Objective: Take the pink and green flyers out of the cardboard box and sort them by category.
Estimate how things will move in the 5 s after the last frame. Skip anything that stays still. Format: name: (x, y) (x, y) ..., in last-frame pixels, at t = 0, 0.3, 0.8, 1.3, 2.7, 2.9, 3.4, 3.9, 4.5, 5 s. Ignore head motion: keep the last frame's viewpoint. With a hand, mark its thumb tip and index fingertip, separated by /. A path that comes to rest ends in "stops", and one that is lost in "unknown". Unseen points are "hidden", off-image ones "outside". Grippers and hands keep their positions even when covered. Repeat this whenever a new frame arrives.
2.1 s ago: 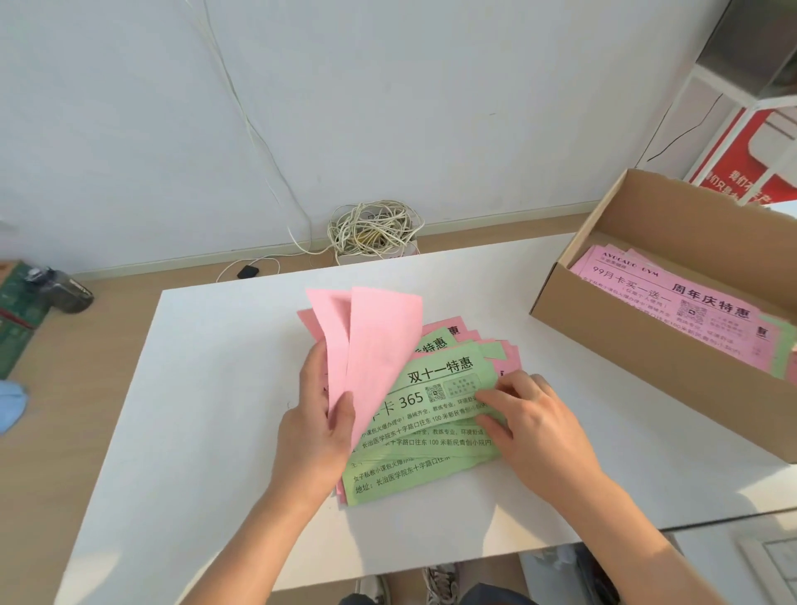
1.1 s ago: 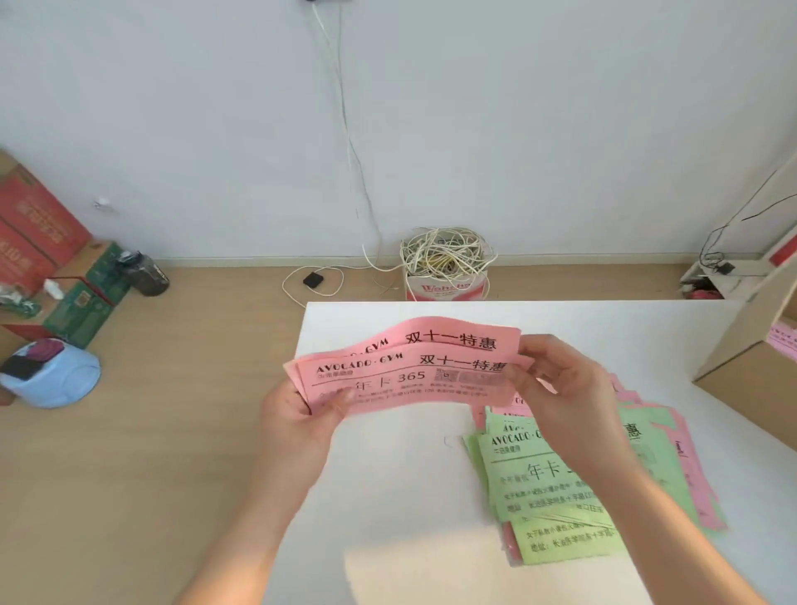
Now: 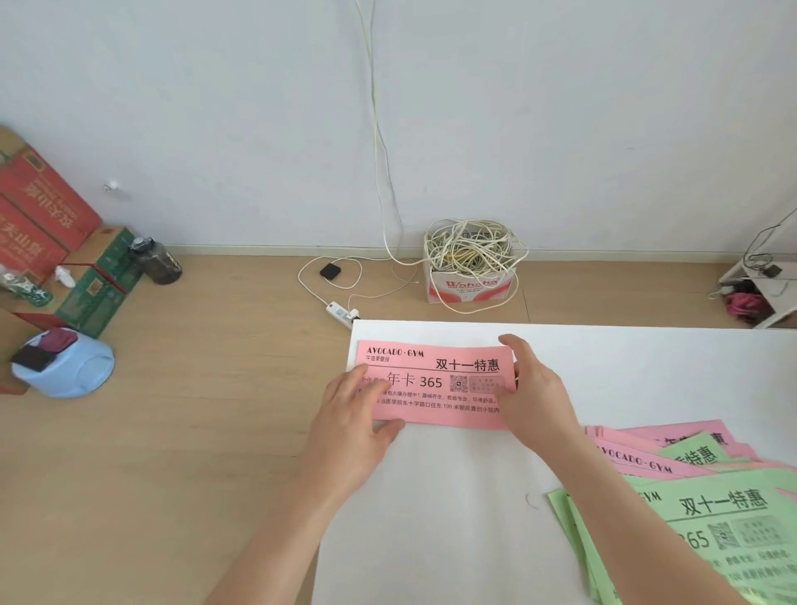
pink 365 annual-card flyer bunch: (435, 385) (427, 371) (423, 365) stops
green 365 annual-card flyer bunch: (695, 539) (695, 539) (695, 539) (695, 539) (682, 532) (705, 535) (689, 526) (702, 496) (681, 509) (707, 543)
left hand: (399, 425)/(386, 387) (393, 410)/(379, 382) (387, 404)/(377, 380) (385, 398)/(378, 376) (695, 592)/(652, 540) (661, 551)/(670, 495) outside/(689, 550) (681, 534)/(666, 542) (665, 534)/(719, 493) outside/(707, 511)
right hand: (508, 386)/(498, 337) (485, 381)/(493, 335) (479, 392)/(490, 358) (488, 390)/(492, 378) (782, 583)/(780, 528) outside outside/(775, 538) outside outside outside

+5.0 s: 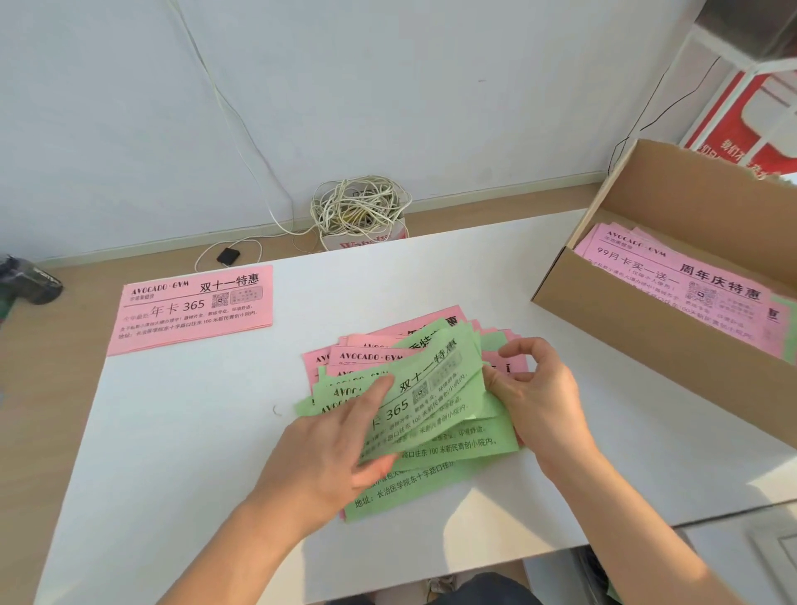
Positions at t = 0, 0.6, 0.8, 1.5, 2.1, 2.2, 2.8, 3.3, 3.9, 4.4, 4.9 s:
green 365 annual-card flyer bunch: (405, 405) (410, 420) (414, 421) (461, 349) (419, 349) (420, 345) (391, 285) (366, 295) (361, 278) stops
left hand: (397, 450)/(390, 378) (377, 502)/(375, 454) (402, 476)/(385, 417) (364, 349)/(329, 286) (357, 359)/(347, 305) (360, 358)/(345, 301) (274, 327)/(274, 287) (347, 324)/(342, 259) (351, 306)/(352, 241) (356, 306)/(359, 249) (374, 305)/(380, 247)
right hand: (474, 361)/(496, 355) (495, 336)/(472, 372) (486, 396)/(472, 369) (545, 324)/(587, 224) (492, 349)/(484, 296) (490, 349)/(481, 295) (462, 263)/(431, 230) (408, 274)/(403, 236) (396, 300)/(397, 235) (407, 295)/(398, 248) (426, 288)/(415, 247)

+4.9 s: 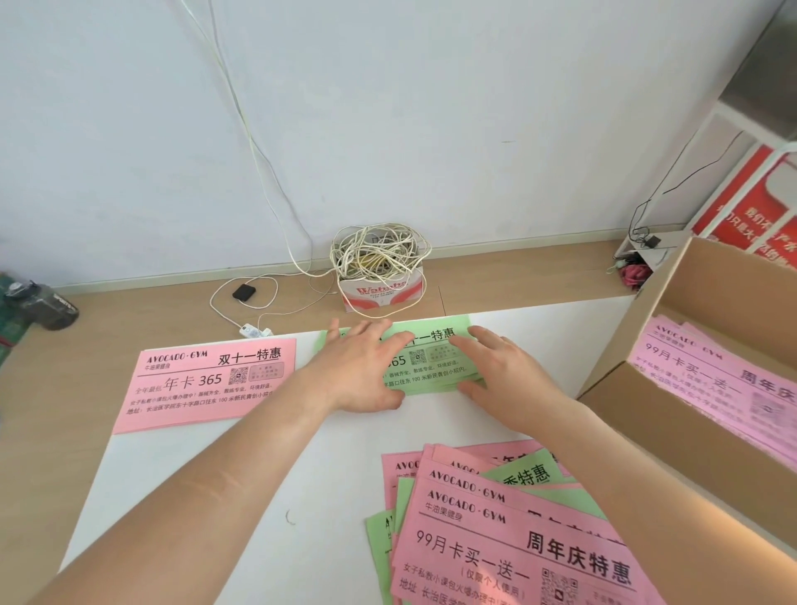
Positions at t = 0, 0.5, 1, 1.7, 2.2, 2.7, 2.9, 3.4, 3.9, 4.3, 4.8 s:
pink anniversary flyer bunch: (521, 539) (513, 556) (503, 547) (480, 488) (520, 561) (512, 572) (519, 577) (281, 529) (196, 504) (196, 518) (191, 503)
left hand: (402, 394)/(411, 327) outside/(504, 553) outside/(485, 569) (500, 577)/(451, 588) outside/(510, 601) outside/(494, 596) outside/(497, 548) outside/(164, 577) (114, 548)/(96, 532) (130, 527)/(90, 449) (156, 550)/(173, 467)
right hand: (460, 381)/(450, 332) (583, 586)/(565, 489) outside/(635, 533) (713, 579)/outside (699, 570)/outside (614, 578)/(611, 536) (610, 601)/(595, 534) (376, 551)/(350, 557) (264, 517)/(242, 495) (248, 503)/(267, 428) (240, 538)/(245, 468)

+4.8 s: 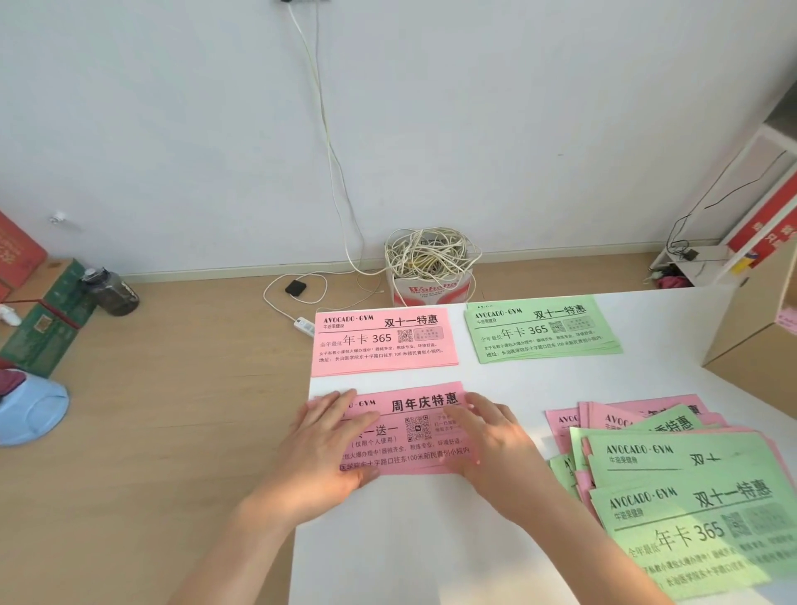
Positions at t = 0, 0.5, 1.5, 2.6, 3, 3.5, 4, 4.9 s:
green 365 annual-card flyer bunch: (704, 524) (704, 524) (750, 526) (786, 526) (762, 494) (781, 497) (732, 485) (722, 466)
left hand: (382, 462)/(379, 401) (392, 473)/(392, 424) (711, 537)/(686, 461) (759, 528)/(752, 532) (751, 538)/outside (735, 556)/(755, 538) (710, 505)/(791, 468) (715, 515)/(725, 526)
right hand: (446, 457)/(442, 403) (496, 454)/(487, 407) outside outside outside outside outside outside

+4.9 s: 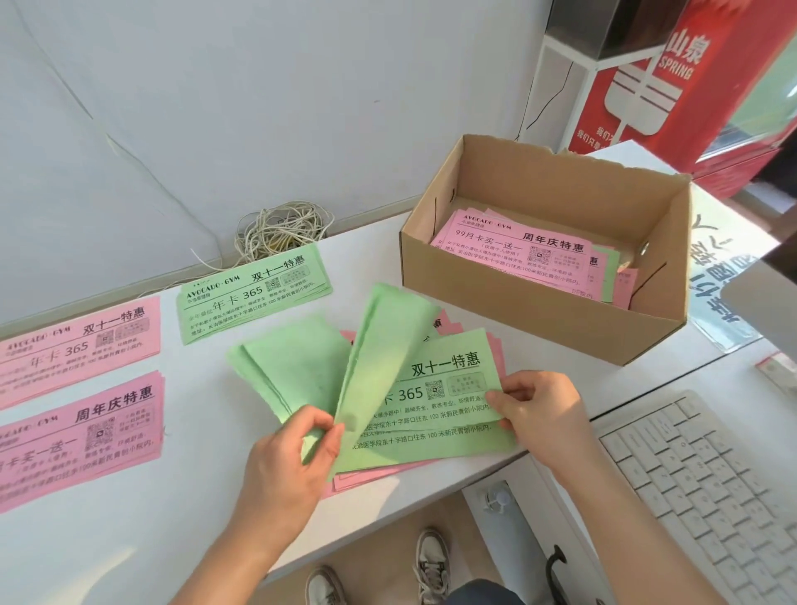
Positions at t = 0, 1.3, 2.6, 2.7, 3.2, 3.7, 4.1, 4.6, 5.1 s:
green 365 annual-card flyer bunch: (367, 380) (409, 418) (406, 396) (402, 394) (321, 342) (264, 293) (266, 297) (262, 288) (261, 289)
left hand: (343, 430)/(335, 440) (379, 438)/(351, 465) (346, 408)/(333, 374) (347, 400)/(322, 366) (243, 354)/(207, 294) (186, 300)/(193, 254) (241, 328)/(235, 254) (247, 309)/(241, 255) (337, 493)/(343, 417)
right hand: (488, 395)/(485, 400) (470, 397)/(457, 350) (478, 398)/(483, 352) (476, 390)/(478, 345) (400, 317)/(384, 288) (316, 259)/(309, 238) (295, 310)/(277, 241) (296, 288)/(290, 237) (349, 419)/(358, 335)

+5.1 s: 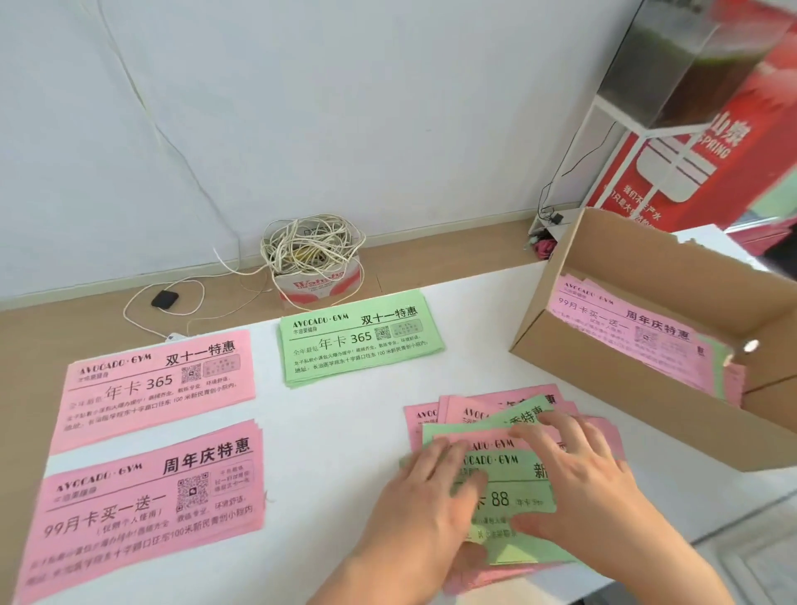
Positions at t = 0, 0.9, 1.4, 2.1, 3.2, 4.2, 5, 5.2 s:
green 88 monthly-card flyer bunch: (517, 499) (499, 485) (497, 480) (487, 464) (491, 454) (491, 439) (473, 422) (463, 422)
open cardboard box: (666, 334) (666, 334) (666, 334) (656, 310) (753, 309) stops
left hand: (470, 596)/(465, 501) (464, 538)/(479, 530) (515, 525)/(492, 519) (495, 577)/(488, 519) (509, 559)/(488, 493) (525, 521)/(537, 469) (491, 485)/(538, 445) (527, 520)/(511, 482)
right hand: (498, 518)/(502, 419) (626, 566)/(594, 454) (632, 470)/(618, 457) (698, 375)/(711, 386) (628, 470)/(613, 426) (625, 537)/(605, 484) (614, 499)/(602, 443) (630, 482)/(616, 473)

